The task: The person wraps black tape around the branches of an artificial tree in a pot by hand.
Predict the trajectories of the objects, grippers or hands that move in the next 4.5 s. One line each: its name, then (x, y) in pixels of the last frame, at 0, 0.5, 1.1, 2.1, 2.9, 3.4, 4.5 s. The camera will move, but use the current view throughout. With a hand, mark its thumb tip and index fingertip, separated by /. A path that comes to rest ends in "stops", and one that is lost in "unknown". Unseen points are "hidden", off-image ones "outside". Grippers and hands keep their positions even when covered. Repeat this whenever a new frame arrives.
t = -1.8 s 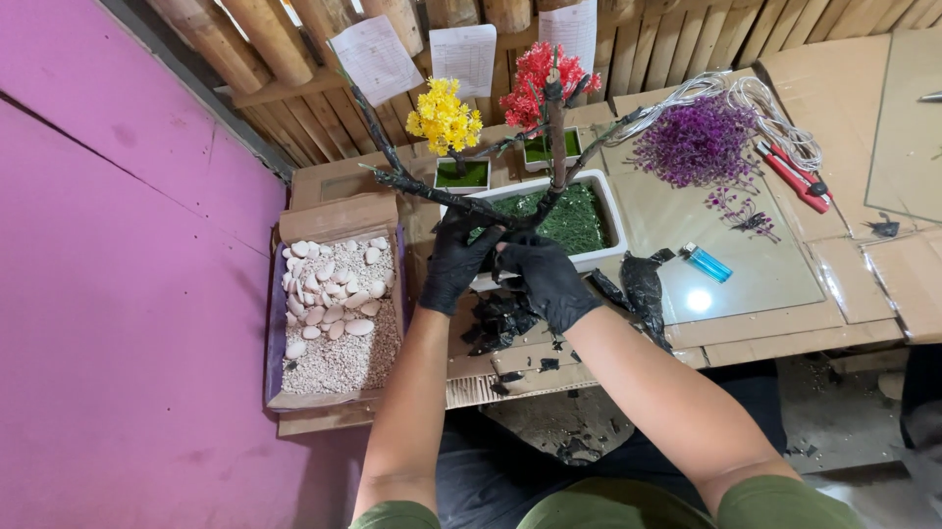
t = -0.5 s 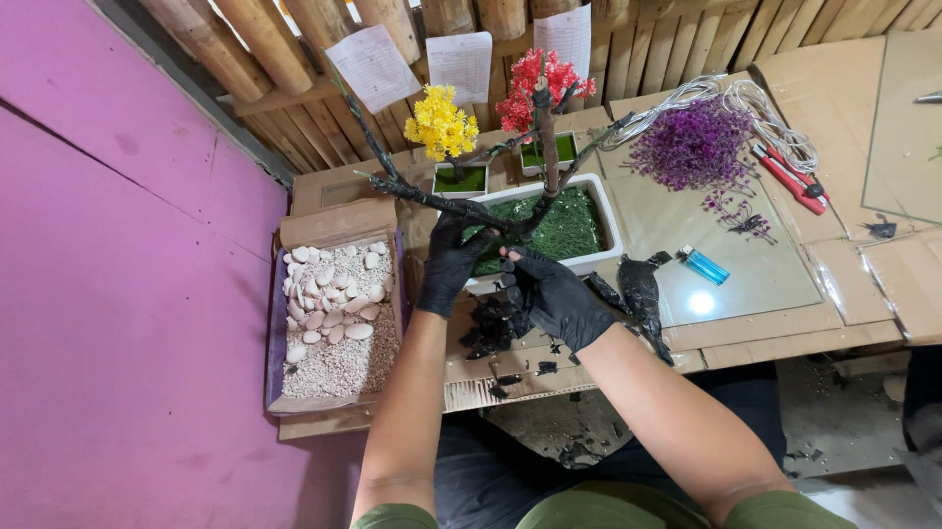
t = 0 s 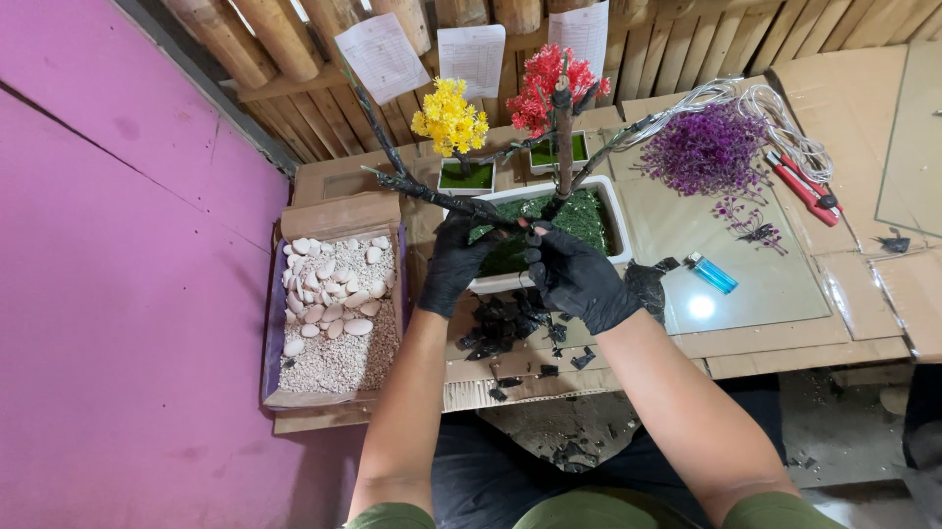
black-wrapped artificial tree in white pot: (536, 222) (537, 219) (529, 224) (528, 222) (525, 216) (523, 214) (511, 212)
strip of black tape: (528, 228) (526, 222) (521, 227) hidden (527, 245) (491, 232) (490, 231)
left hand: (509, 230)/(500, 207) (499, 233)/(495, 207) (501, 220)/(499, 209) (503, 234)/(495, 222) (494, 237)/(493, 236) (492, 245)/(491, 239) (492, 205)/(489, 207)
right hand: (541, 230)/(533, 230) (534, 227)/(528, 223) (533, 236)/(527, 238) (549, 225)/(511, 216) (532, 279)/(531, 255) (484, 235)/(484, 221) (493, 236)/(493, 233)

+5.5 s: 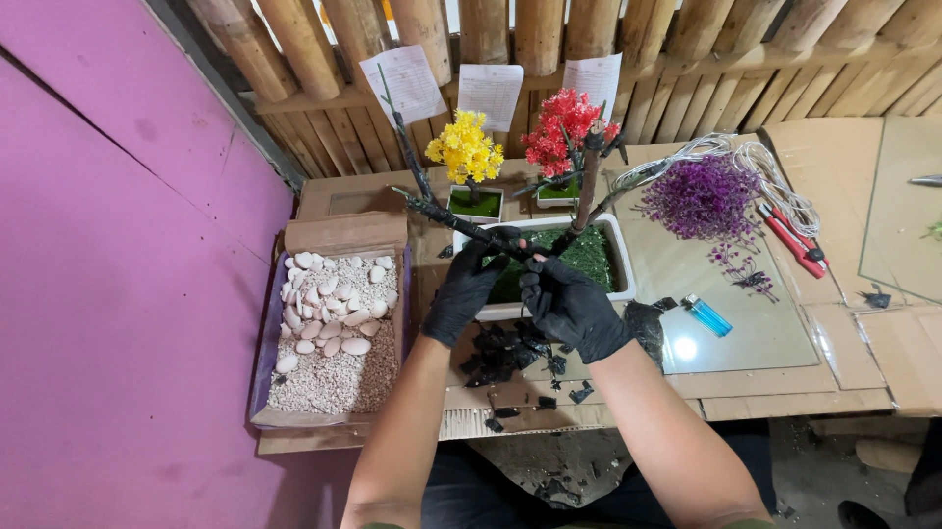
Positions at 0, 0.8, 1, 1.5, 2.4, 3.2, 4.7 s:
strip of black tape: hidden hidden hidden hidden (542, 295) (498, 261) hidden
left hand: (517, 248)/(514, 232) (520, 252)/(514, 233) (521, 249)/(520, 235) (523, 262)/(514, 239) (517, 268)/(514, 264) (500, 279)/(500, 276) (521, 240)/(520, 232)
right hand: (537, 253)/(531, 259) (548, 252)/(523, 252) (553, 252)/(519, 249) (583, 265)/(538, 252) (548, 331)/(548, 304) (498, 250)/(497, 256) (537, 247)/(536, 243)

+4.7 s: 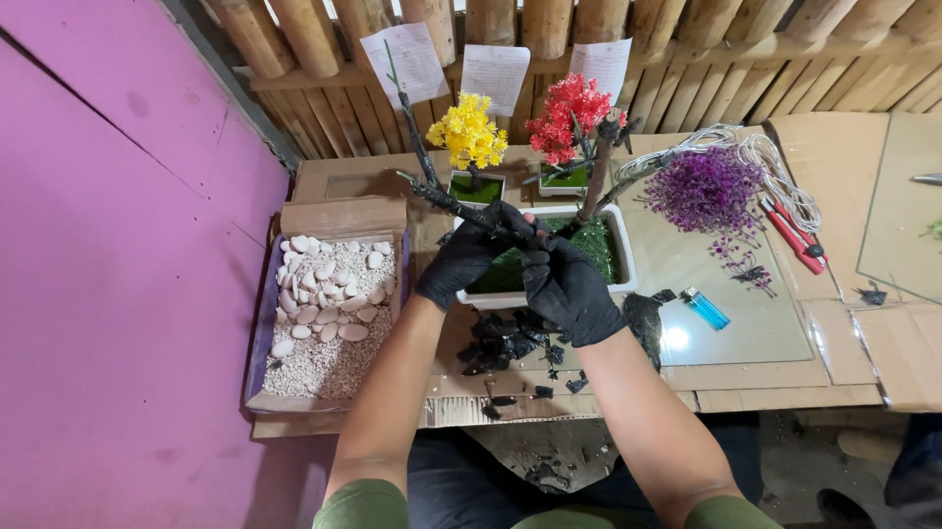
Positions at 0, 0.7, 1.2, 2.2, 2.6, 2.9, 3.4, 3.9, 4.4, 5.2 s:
black-wrapped artificial tree in white pot: (548, 238) (544, 244) (531, 242) (527, 230) (516, 229) stops
strip of black tape: hidden hidden (504, 257) (516, 231) hidden hidden hidden hidden hidden hidden
left hand: (526, 232)/(525, 224) (509, 239)/(507, 229) (497, 257)/(494, 257) (506, 224)/(502, 217) (491, 220)/(491, 217) (490, 220)/(488, 216) (490, 223)/(490, 221) stops
right hand: (543, 239)/(541, 236) (577, 282)/(554, 254) (495, 270)/(499, 246) (525, 240)/(520, 234) (550, 240)/(540, 232) (598, 243)/(588, 235) (518, 259)/(523, 232) (501, 241)/(504, 241) (512, 240)/(516, 242) (587, 285)/(598, 283)

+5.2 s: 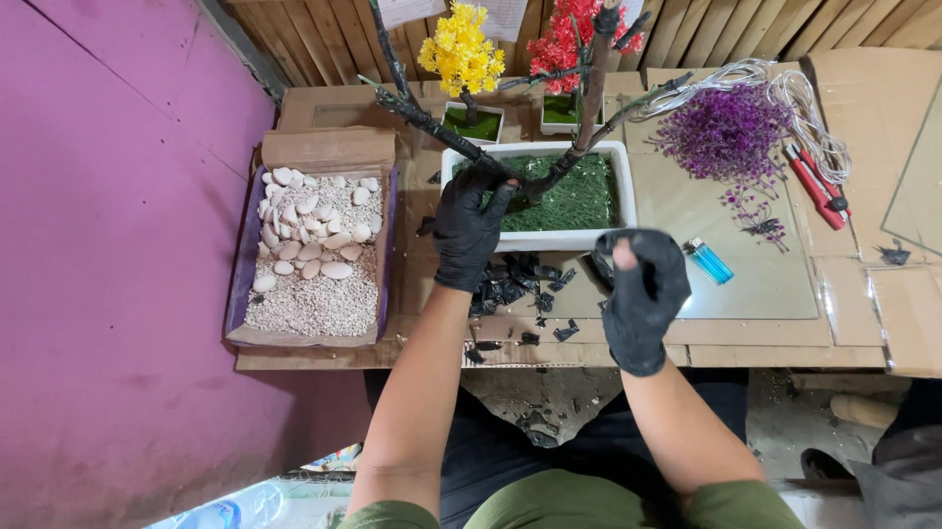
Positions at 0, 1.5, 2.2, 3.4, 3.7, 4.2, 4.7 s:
right hand: (613, 244)/(626, 243) (573, 288)/(560, 264) (580, 277)/(575, 252) (640, 274)/(637, 254) (650, 257)/(649, 233) (646, 254)/(637, 241) (681, 258)/(669, 251)

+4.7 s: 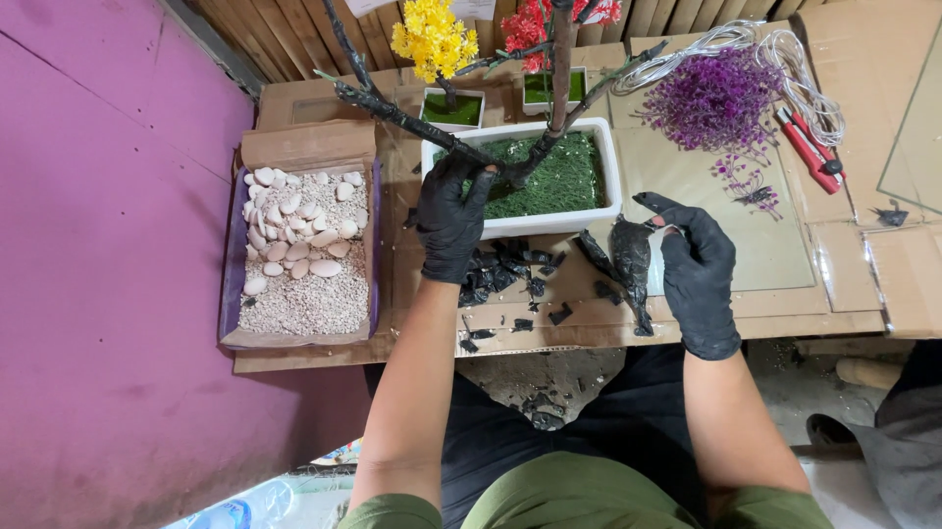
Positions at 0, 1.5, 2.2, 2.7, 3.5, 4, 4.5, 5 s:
right hand: (667, 232)/(654, 226) (556, 178)/(547, 151) (660, 206)/(641, 190) (672, 201)/(644, 183) (635, 221)/(645, 167) (658, 225)/(655, 185) (696, 256)/(675, 203) (590, 249)/(603, 214)

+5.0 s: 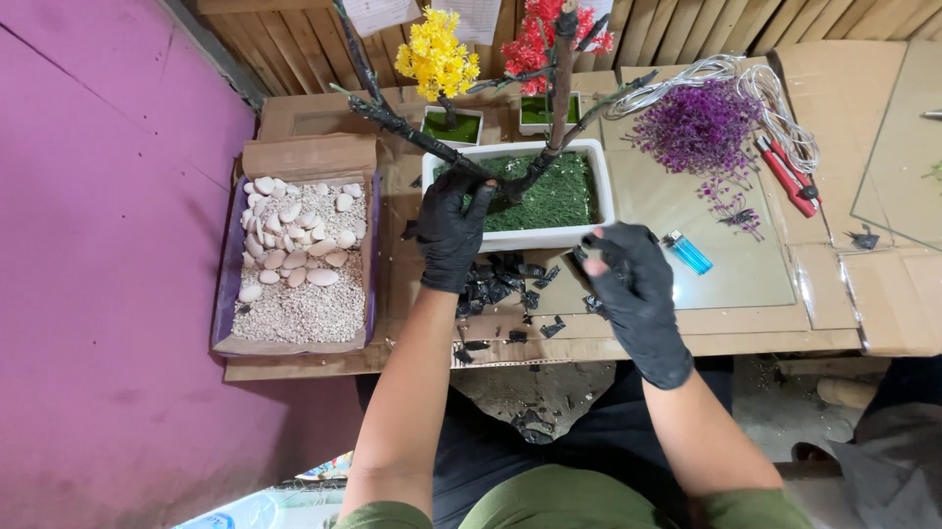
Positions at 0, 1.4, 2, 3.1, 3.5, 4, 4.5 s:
blue lighter: (687, 253) (687, 253) (691, 248) (536, 200) (533, 196) (532, 197) (523, 202)
right hand: (582, 262)/(594, 228) (515, 185)/(516, 181) (686, 259)/(698, 255) (519, 196)/(545, 206) (520, 198)/(548, 208) (517, 198)/(541, 181) (510, 204)/(536, 187)

